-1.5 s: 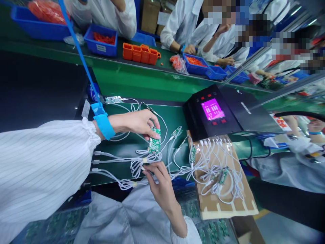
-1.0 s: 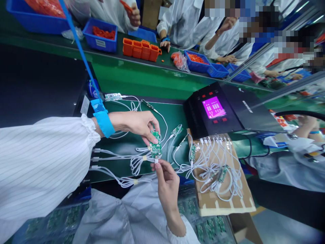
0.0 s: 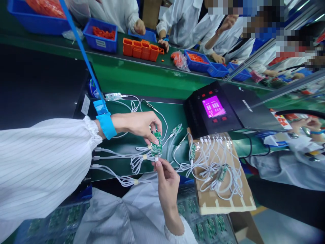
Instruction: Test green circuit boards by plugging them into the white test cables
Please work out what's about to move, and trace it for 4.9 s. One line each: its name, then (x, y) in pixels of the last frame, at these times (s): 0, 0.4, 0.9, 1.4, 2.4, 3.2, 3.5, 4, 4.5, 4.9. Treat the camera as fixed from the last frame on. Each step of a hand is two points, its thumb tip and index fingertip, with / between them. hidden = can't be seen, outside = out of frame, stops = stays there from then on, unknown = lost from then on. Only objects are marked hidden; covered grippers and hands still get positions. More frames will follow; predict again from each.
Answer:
green circuit board: (156, 144) (155, 149) (159, 145) (163, 144) (162, 136) (139, 124) stops
white test cable: (144, 158) (143, 158) (143, 158) (144, 157) (145, 148) (133, 115) stops
white test cable: (135, 182) (135, 182) (135, 182) (135, 182) (135, 182) (143, 178) stops
left hand: (161, 147)/(159, 137) (161, 153)/(159, 143) (167, 146)/(163, 136) (172, 148)/(165, 138) (168, 141)/(163, 134) (167, 151)/(168, 158) (163, 152)/(162, 157) (163, 153)/(161, 157) (164, 155)/(163, 159) (164, 159)/(168, 163)
right hand: (157, 162)/(154, 160) (156, 167)/(153, 165) (165, 178)/(161, 168) (172, 173)/(174, 167) (166, 173)/(164, 163) (167, 160)/(161, 162) (168, 159)/(161, 164) (170, 160)/(161, 169) (172, 159)/(164, 167) (173, 159)/(163, 170)

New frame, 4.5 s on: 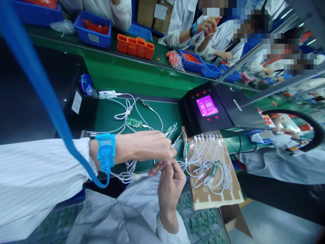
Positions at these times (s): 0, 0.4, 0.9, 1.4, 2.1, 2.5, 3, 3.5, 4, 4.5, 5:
green circuit board: (168, 157) (168, 158) (168, 158) (167, 159) hidden hidden (137, 141) (130, 140) stops
white test cable: (137, 176) (136, 176) (136, 178) (136, 177) (136, 177) (135, 179) (124, 177) (130, 175) (135, 174) stops
left hand: (160, 154)/(158, 158) (160, 158)/(163, 162) (160, 155)/(164, 159) (157, 158)/(150, 165) (154, 156)/(151, 162) (152, 157)/(147, 162) (132, 125)/(130, 122) (133, 91)/(128, 91) (111, 54)/(106, 59) outside/(7, 78) outside
right hand: (168, 157)/(159, 166) (168, 157)/(159, 168) (168, 160)/(159, 167) (169, 159)/(160, 166) (167, 161)/(159, 170) (162, 159)/(154, 168) (131, 145)/(127, 141) (120, 150)/(118, 143) (110, 150)/(114, 143) (40, 206)/(37, 175) (11, 198)/(15, 172)

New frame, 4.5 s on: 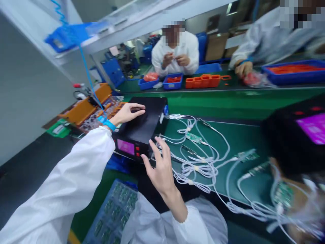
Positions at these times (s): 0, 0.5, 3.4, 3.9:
left hand: (146, 112)/(145, 109) (133, 120)/(133, 116) (239, 144)/(233, 147) (248, 146)/(236, 148)
right hand: (146, 155)/(149, 141) (139, 148)/(143, 139) (225, 182)/(217, 178) (235, 147)/(234, 148)

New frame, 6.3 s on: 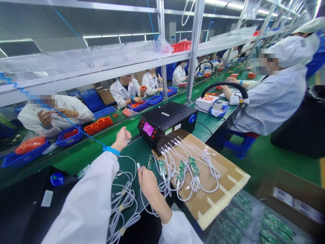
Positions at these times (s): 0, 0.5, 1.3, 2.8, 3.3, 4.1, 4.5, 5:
green circuit board: (127, 138) (143, 155) hidden (149, 158) (154, 160) hidden hidden hidden
green circuit board: (162, 167) (162, 167) hidden hidden (161, 163) (166, 156) stops
white test cable: (143, 200) (147, 207) stops
left hand: (133, 126)/(126, 133) (148, 152)/(147, 153) (157, 150)/(157, 157) (152, 145)/(151, 154) (158, 145)/(158, 155) (165, 146)/(167, 155) (167, 147)/(166, 154) (168, 146)/(167, 155)
right hand: (140, 167)/(140, 172) (144, 163)/(147, 160) (156, 153)/(154, 154) (145, 166)/(150, 164) (163, 157)/(162, 159) (168, 150)/(165, 156) (167, 151)/(165, 157) (169, 153)/(168, 160)

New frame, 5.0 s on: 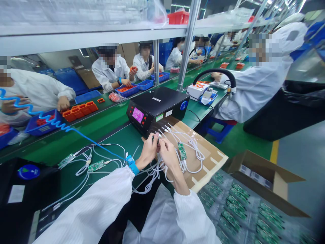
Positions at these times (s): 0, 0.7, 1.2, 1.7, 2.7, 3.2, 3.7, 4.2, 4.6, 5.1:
green circuit board: hidden hidden (148, 137) hidden hidden hidden (144, 136) (166, 140) (169, 144) (166, 140)
green circuit board: hidden hidden (148, 138) hidden hidden hidden (145, 136) (166, 140) (170, 144) (166, 141)
green circuit board: (158, 144) (154, 141) (154, 140) (148, 141) (138, 142) (141, 143) (146, 137) (167, 141) (170, 145) (167, 141)
green circuit board: (171, 155) (171, 155) (171, 155) (171, 155) (171, 155) (171, 155) (168, 158) (174, 156) (177, 152) (176, 144)
left hand: (159, 133)/(157, 141) (159, 134)/(159, 143) (154, 129)/(156, 139) (141, 127)/(149, 135) (133, 130)/(141, 138) (137, 130)/(144, 138) (151, 127)/(150, 134) (176, 138)/(173, 141) (181, 141)/(177, 147) (176, 131)/(173, 141)
right hand: (159, 139)/(158, 146) (159, 140)/(158, 147) (159, 142)/(159, 151) (150, 156)/(152, 159) (145, 153)/(149, 150) (147, 152)/(148, 145) (172, 151)/(173, 153) (180, 144)/(178, 152) (187, 141)/(182, 148) (179, 147)/(174, 153)

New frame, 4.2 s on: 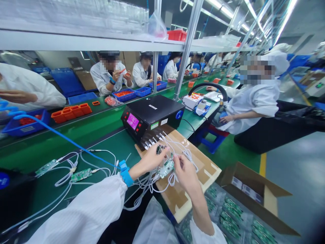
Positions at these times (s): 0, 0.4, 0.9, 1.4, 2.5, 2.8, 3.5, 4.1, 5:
green circuit board: (159, 149) (163, 154) (160, 149) (150, 145) (166, 149) (170, 150) (167, 148) (162, 139) (184, 183)
green circuit board: (160, 150) (163, 154) (160, 150) (150, 146) (167, 149) (171, 150) (168, 149) (162, 140) (185, 182)
green circuit board: (160, 150) (164, 155) (161, 150) (151, 146) (167, 149) (171, 150) (169, 149) (163, 140) (186, 182)
green circuit board: (167, 167) (170, 164) (168, 155) (158, 149) hidden hidden (170, 149) (164, 140) (188, 182)
green circuit board: (176, 162) (176, 162) (176, 162) (176, 162) (175, 164) (177, 156) (175, 153) (171, 145) (191, 181)
left hand: (170, 148)/(167, 151) (175, 151)/(171, 157) (171, 141)/(167, 150) (157, 134)/(158, 145) (167, 139)/(167, 146) (178, 142)/(176, 150) (177, 141)/(174, 150) (171, 131)/(168, 137) (196, 185)/(191, 169)
right hand: (173, 154)/(171, 162) (181, 152)/(175, 158) (173, 158)/(167, 164) (161, 166)/(158, 174) (175, 154)/(175, 161) (180, 147)/(180, 155) (188, 154)/(182, 159) (171, 176)/(173, 184) (193, 194)/(181, 180)

